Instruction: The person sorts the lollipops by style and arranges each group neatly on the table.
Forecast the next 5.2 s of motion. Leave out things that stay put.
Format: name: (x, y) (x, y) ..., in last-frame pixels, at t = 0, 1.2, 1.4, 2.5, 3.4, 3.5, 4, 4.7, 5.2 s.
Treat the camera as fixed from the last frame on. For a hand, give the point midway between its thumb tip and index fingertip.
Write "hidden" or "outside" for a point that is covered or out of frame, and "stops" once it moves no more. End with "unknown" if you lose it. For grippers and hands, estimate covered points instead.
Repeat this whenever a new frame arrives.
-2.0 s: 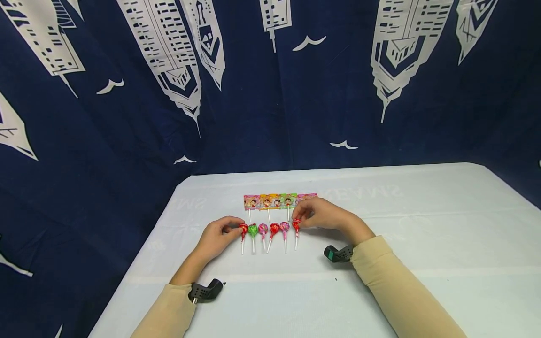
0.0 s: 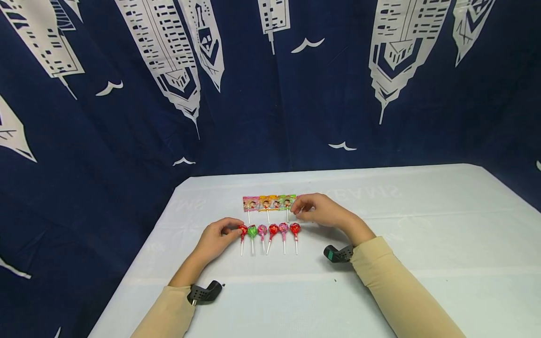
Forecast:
right hand: (301, 215) (327, 201) (333, 203) (347, 220) (347, 224) (347, 225) (347, 223) (347, 219) (345, 214)

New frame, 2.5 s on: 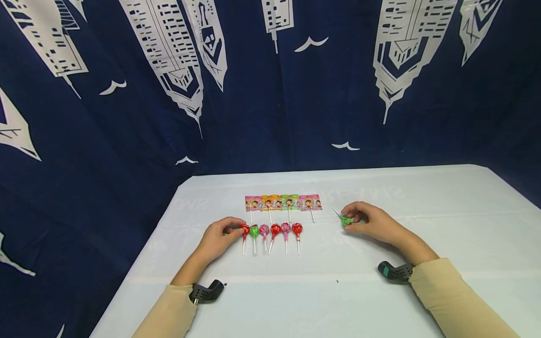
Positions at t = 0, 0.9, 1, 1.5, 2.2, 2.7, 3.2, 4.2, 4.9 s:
green round lollipop: (346, 221) (345, 221) (345, 221) (345, 221) (345, 217) (343, 214) (338, 212) (325, 219) (316, 226)
right hand: (349, 221) (350, 225) (350, 225) (350, 224) (350, 219) (348, 215) (341, 211) (329, 218) (321, 224)

